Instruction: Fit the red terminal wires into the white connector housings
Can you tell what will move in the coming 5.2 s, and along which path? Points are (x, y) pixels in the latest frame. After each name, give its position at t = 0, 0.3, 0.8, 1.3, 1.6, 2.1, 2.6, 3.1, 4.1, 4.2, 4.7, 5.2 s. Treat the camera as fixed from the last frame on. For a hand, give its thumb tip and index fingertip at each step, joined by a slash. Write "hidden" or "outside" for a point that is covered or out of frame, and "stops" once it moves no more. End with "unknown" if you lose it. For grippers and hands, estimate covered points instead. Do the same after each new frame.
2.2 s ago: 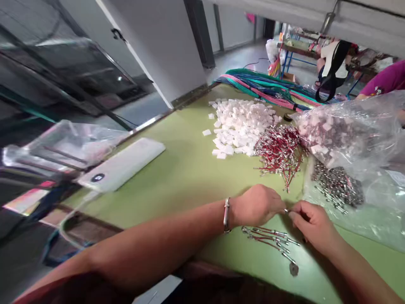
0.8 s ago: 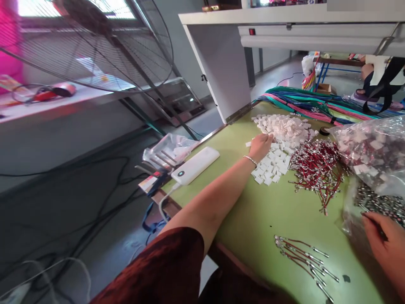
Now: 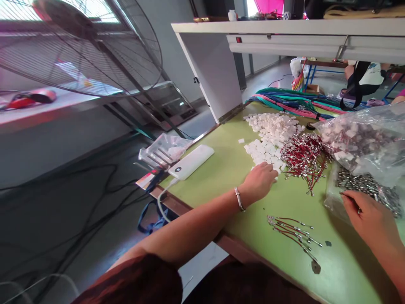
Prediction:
red terminal wire: hidden hidden hidden hidden (311, 178) (316, 200) (311, 211) (294, 221) hidden hidden hidden hidden
red terminal wire: hidden hidden hidden hidden hidden hidden hidden hidden (307, 191) (310, 194) (309, 199) (309, 214)
left hand: (275, 181)/(273, 180) (291, 177)/(292, 182) (316, 182)/(315, 188) (314, 188)/(311, 189) (309, 179)/(313, 181) (315, 198)/(312, 206) (312, 214)/(308, 211) (317, 191)/(312, 194) (311, 194)/(309, 199) (312, 197)/(312, 203) (310, 200)/(310, 206) (306, 214)/(303, 218)
right hand: (347, 199)/(343, 196) (345, 199)/(340, 197) (336, 200)/(332, 200) (333, 200)/(329, 200) (332, 201)/(328, 202) (324, 200)/(320, 202) (319, 210)/(318, 219) (358, 198)/(357, 202) (337, 198)/(332, 194) (327, 202)/(320, 195) (319, 204)/(312, 204) (314, 214)/(313, 223)

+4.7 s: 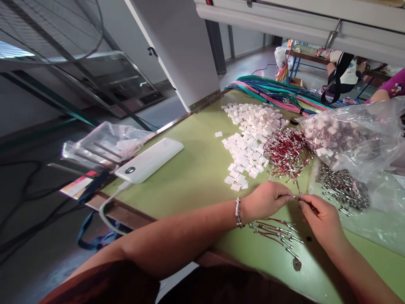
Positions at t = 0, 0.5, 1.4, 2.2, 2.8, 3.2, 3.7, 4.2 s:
red terminal wire: (292, 198) (292, 213) (277, 207) hidden hidden hidden hidden hidden
red terminal wire: hidden hidden (277, 176) (290, 196) (292, 207) (284, 209) hidden hidden
red terminal wire: hidden hidden hidden hidden hidden hidden (288, 198) (275, 203)
left hand: (292, 199)/(293, 205) (289, 213)/(285, 216) (274, 180)/(277, 187) (289, 196)/(286, 202) (291, 208)/(289, 209) (289, 198)/(282, 204) (288, 197)/(293, 201) (272, 160)/(279, 162)
right hand: (301, 202)/(295, 202) (297, 212)/(295, 221) (330, 189)/(329, 187) (299, 200)/(294, 202) (298, 206)/(298, 219) (302, 190)/(304, 196) (292, 197)/(292, 207) (329, 188)/(327, 189)

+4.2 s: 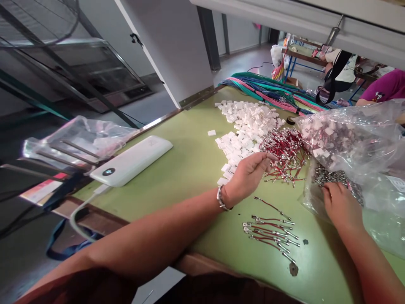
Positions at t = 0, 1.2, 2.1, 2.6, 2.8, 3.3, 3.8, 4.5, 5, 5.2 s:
red terminal wire: hidden hidden hidden (270, 159) (274, 165) (286, 195) (289, 214) hidden hidden hidden
left hand: (270, 161)/(276, 163) (281, 213)/(276, 215) (291, 195)/(294, 198) (269, 161)/(273, 169) (273, 167)/(276, 177) (286, 195)/(284, 204) (280, 217)/(278, 217) (281, 180)/(284, 187) (268, 157)/(272, 167) (267, 153)/(271, 163)
right hand: (326, 189)/(324, 190) (288, 212)/(290, 222) (288, 198)/(287, 210) (324, 186)/(325, 187) (328, 183)/(328, 185) (295, 197)/(291, 199) (295, 207)/(294, 213) (288, 184)/(285, 190) (326, 183)/(327, 182) (323, 181)/(324, 186)

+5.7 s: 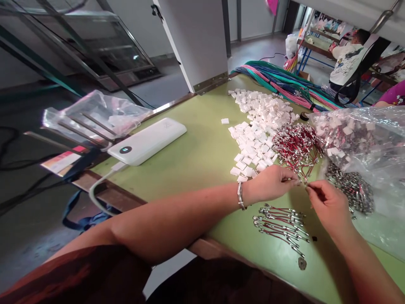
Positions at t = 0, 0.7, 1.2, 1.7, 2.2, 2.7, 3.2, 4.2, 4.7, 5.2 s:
white connector housing: hidden hidden hidden hidden hidden (263, 164) (289, 190) (291, 209) (271, 220) (268, 228)
bunch of red terminal wires: (281, 225) (281, 225) (281, 225) (280, 193) (289, 192) stops
red terminal wire: (296, 180) (296, 191) (292, 210) hidden hidden hidden hidden hidden hidden hidden
red terminal wire: hidden hidden hidden (265, 195) (265, 195) (290, 204) (299, 205) (297, 214) (283, 226) (286, 235)
left hand: (298, 182)/(299, 188) (293, 187)/(291, 195) (283, 139)/(282, 151) unknown
right hand: (308, 189)/(307, 190) (306, 197)/(299, 199) (302, 217)/(299, 214) (288, 206)/(288, 206) (303, 229)/(303, 226) (290, 210)/(289, 214) (302, 206)/(299, 212) (294, 210)/(296, 223) (283, 221)/(284, 232) (283, 199)/(281, 201)

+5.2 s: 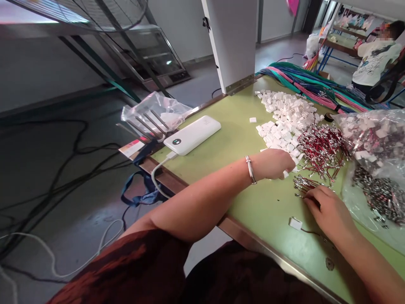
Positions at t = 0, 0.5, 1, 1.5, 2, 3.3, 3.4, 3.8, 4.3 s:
white connector housing: (285, 174) (298, 171) (314, 186) (314, 188) (315, 191) (303, 203) (297, 225) (286, 229) (286, 229)
red terminal wire: hidden (318, 194) (318, 197) (318, 198) (318, 200) (311, 210) (306, 230) (303, 235) (303, 235)
left hand: (281, 174)/(287, 173) (294, 174)/(298, 173) (313, 189)/(315, 188) (312, 190)/(315, 189) (313, 192)/(315, 191) (297, 185)/(303, 174) (280, 176)/(286, 165) (271, 177)/(274, 176) (311, 189)/(313, 183)
right hand: (308, 198)/(306, 199) (321, 196)/(319, 198) (318, 198)/(317, 211) (318, 198)/(316, 211) (320, 201)/(318, 212) (307, 210)/(312, 225) (303, 218)/(307, 230) (308, 193)/(306, 195) (321, 198)/(316, 202)

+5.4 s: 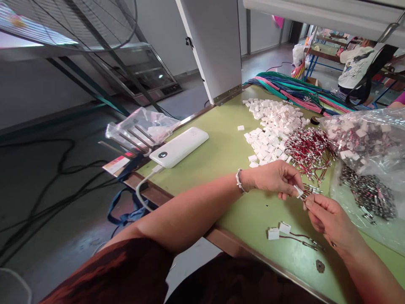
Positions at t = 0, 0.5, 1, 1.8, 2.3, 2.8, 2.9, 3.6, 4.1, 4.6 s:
white connector housing: (299, 191) (291, 198) (280, 218) stops
white connector housing: hidden hidden hidden (293, 181) (296, 188) (301, 193) (301, 193) (289, 192) (277, 217) (277, 217)
white connector housing: hidden hidden hidden hidden hidden hidden hidden hidden (276, 169) (291, 174)
red terminal wire: (306, 200) (303, 204) (296, 232) stops
red terminal wire: hidden hidden hidden (302, 193) (303, 197) (308, 197) (308, 198) (300, 197) (294, 226) (294, 226)
left hand: (302, 201)/(302, 195) (292, 189)/(294, 177) (255, 178)/(257, 173) (298, 179)/(297, 177) (300, 189)/(304, 183) (305, 196)/(302, 193) (305, 195)/(303, 193) (273, 174)/(275, 171) (271, 170)/(275, 171) (295, 172)/(298, 172)
right hand: (304, 199)/(305, 211) (296, 206)/(301, 219) (296, 194)/(297, 197) (306, 197)/(305, 203) (305, 199)/(304, 208) (303, 197)/(304, 206) (303, 197)/(304, 207) (302, 196)/(301, 192) (297, 195)/(296, 196) (308, 191)/(307, 194)

